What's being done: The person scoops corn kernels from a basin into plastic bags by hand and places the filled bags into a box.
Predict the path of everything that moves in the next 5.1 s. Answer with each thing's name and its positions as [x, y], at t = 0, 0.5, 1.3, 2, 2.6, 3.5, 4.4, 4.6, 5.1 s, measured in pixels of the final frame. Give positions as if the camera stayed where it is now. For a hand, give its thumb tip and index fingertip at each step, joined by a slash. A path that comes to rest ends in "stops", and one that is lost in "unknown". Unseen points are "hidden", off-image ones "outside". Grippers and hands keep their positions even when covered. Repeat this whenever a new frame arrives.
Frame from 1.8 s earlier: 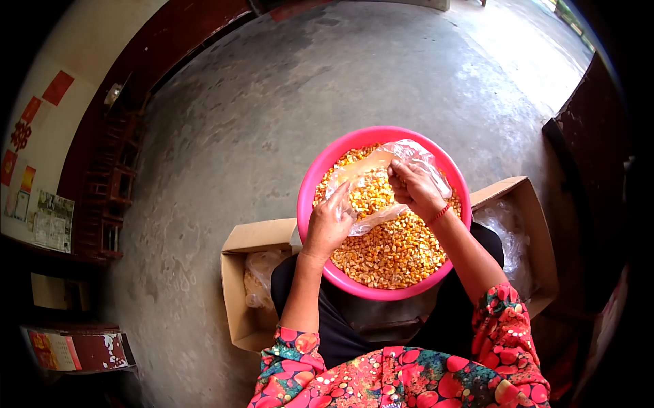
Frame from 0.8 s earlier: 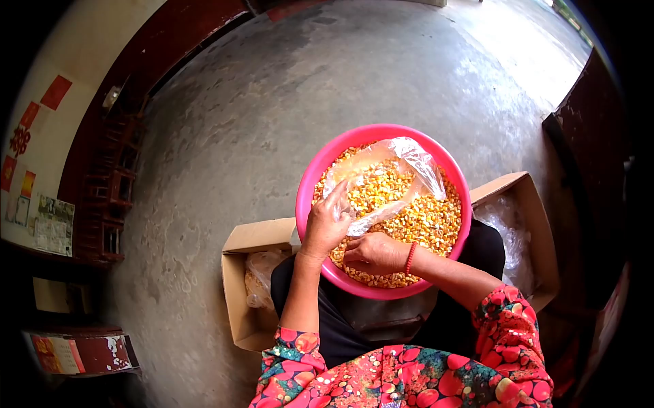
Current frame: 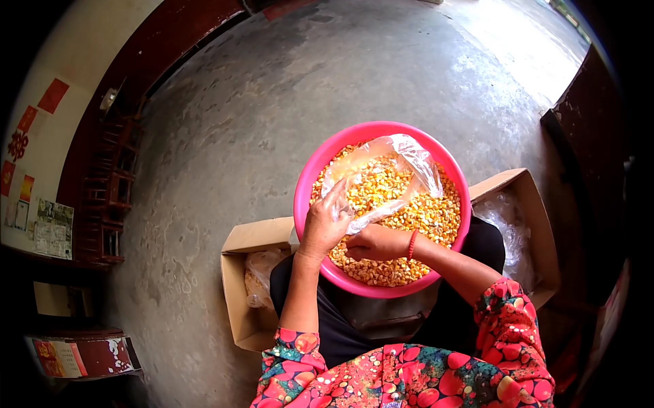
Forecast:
right hand: [349, 252]/[353, 250] [395, 154]/[389, 163] [357, 259]/[357, 258] [352, 257]/[357, 253] [363, 221]/[373, 235] [377, 167]/[363, 171] [348, 258]/[351, 253] [350, 263]/[359, 256] [351, 230]/[360, 246]

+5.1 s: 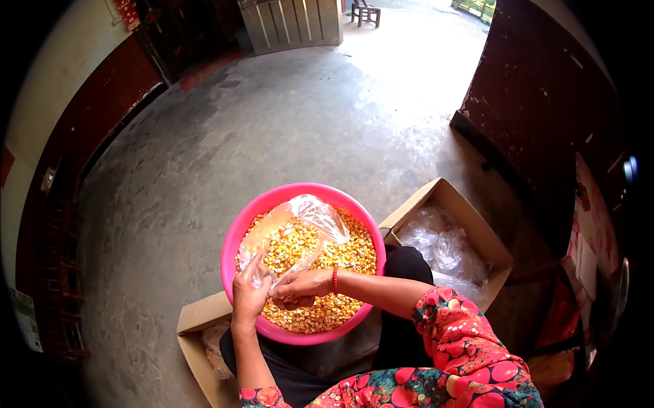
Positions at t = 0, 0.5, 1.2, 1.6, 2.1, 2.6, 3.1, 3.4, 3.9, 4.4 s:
left hand: [268, 278]/[261, 252] [264, 279]/[261, 252] [256, 277]/[252, 251] [253, 274]/[245, 251] [255, 274]/[248, 250] [254, 275]/[248, 250] [257, 275]/[250, 250] stops
right hand: [272, 292]/[284, 303] [297, 207]/[299, 221] [280, 233]/[277, 236] [289, 284]/[299, 282] [292, 316]/[288, 312] [280, 311]/[285, 308] [268, 302]/[281, 310] [285, 223]/[289, 236] [299, 207]/[297, 218] [283, 329]/[285, 325]

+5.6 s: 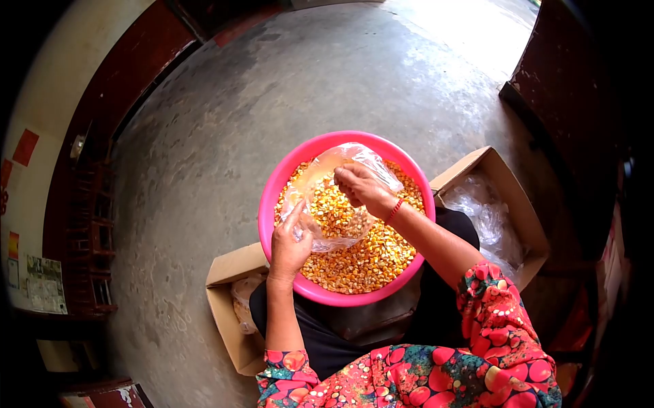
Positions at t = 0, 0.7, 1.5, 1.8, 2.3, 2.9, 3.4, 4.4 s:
right hand: [336, 167]/[340, 184] [317, 228]/[318, 235] [331, 276]/[338, 269] [317, 268]/[323, 267] [334, 187]/[331, 197] [337, 168]/[329, 174] [323, 275]/[314, 271] [317, 238]/[334, 249]

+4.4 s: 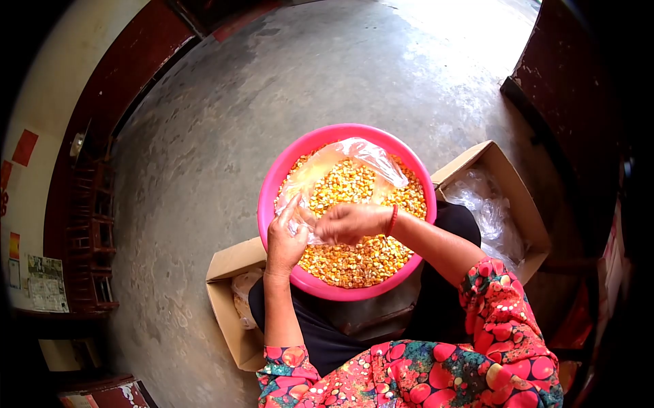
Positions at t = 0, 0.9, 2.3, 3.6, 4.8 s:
right hand: [315, 232]/[333, 243] [319, 215]/[320, 226] [321, 218]/[331, 231] [322, 255]/[321, 252] [318, 233]/[334, 245]

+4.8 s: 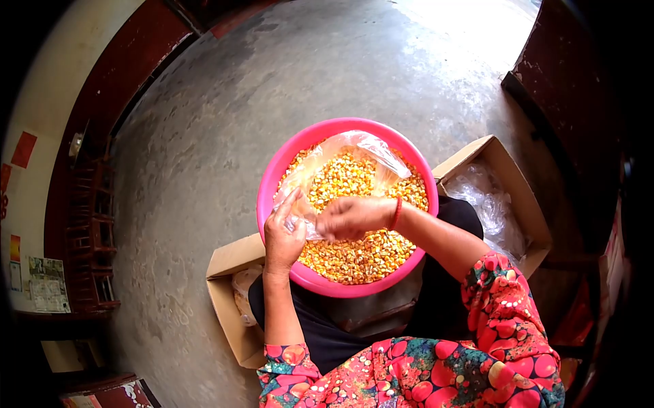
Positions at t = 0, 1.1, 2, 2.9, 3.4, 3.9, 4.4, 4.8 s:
clear plastic bag: [340, 181] [341, 182] [340, 180] [337, 179] [344, 179] [338, 183] [339, 198] [342, 209]
left hand: [296, 221]/[299, 189] [295, 221]/[299, 192] [297, 222]/[301, 191] [300, 223]/[306, 193] [311, 224]/[317, 201] [304, 226]/[307, 204] [300, 250]/[295, 227] [303, 254]/[308, 237]
right hand: [318, 228]/[335, 240] [325, 275]/[321, 272] [321, 250]/[326, 251] [323, 187]/[320, 185] [328, 214]/[326, 209] [332, 222]/[325, 211] [355, 212]/[345, 207] [385, 225]/[378, 221]

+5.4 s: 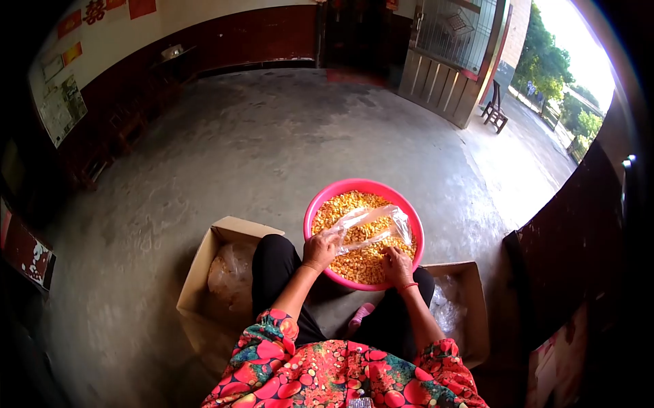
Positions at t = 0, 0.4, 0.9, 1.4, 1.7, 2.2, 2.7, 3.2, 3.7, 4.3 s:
left hand: [331, 243]/[337, 238] [333, 251]/[339, 243] [326, 242]/[330, 235] [338, 259]/[339, 244] [340, 254]/[343, 252] [367, 254]/[373, 231] [363, 253]/[353, 216] [360, 251]/[362, 231] [359, 234]/[364, 237] [368, 238]/[360, 211]
right hand: [386, 257]/[385, 253] [389, 257]/[392, 254] [399, 241]/[400, 239] [388, 255]/[391, 248] [386, 248]/[384, 246] [370, 265]/[371, 241] [365, 255]/[360, 247] [383, 231]/[378, 218] [395, 241]/[399, 216] [371, 236]/[370, 229]

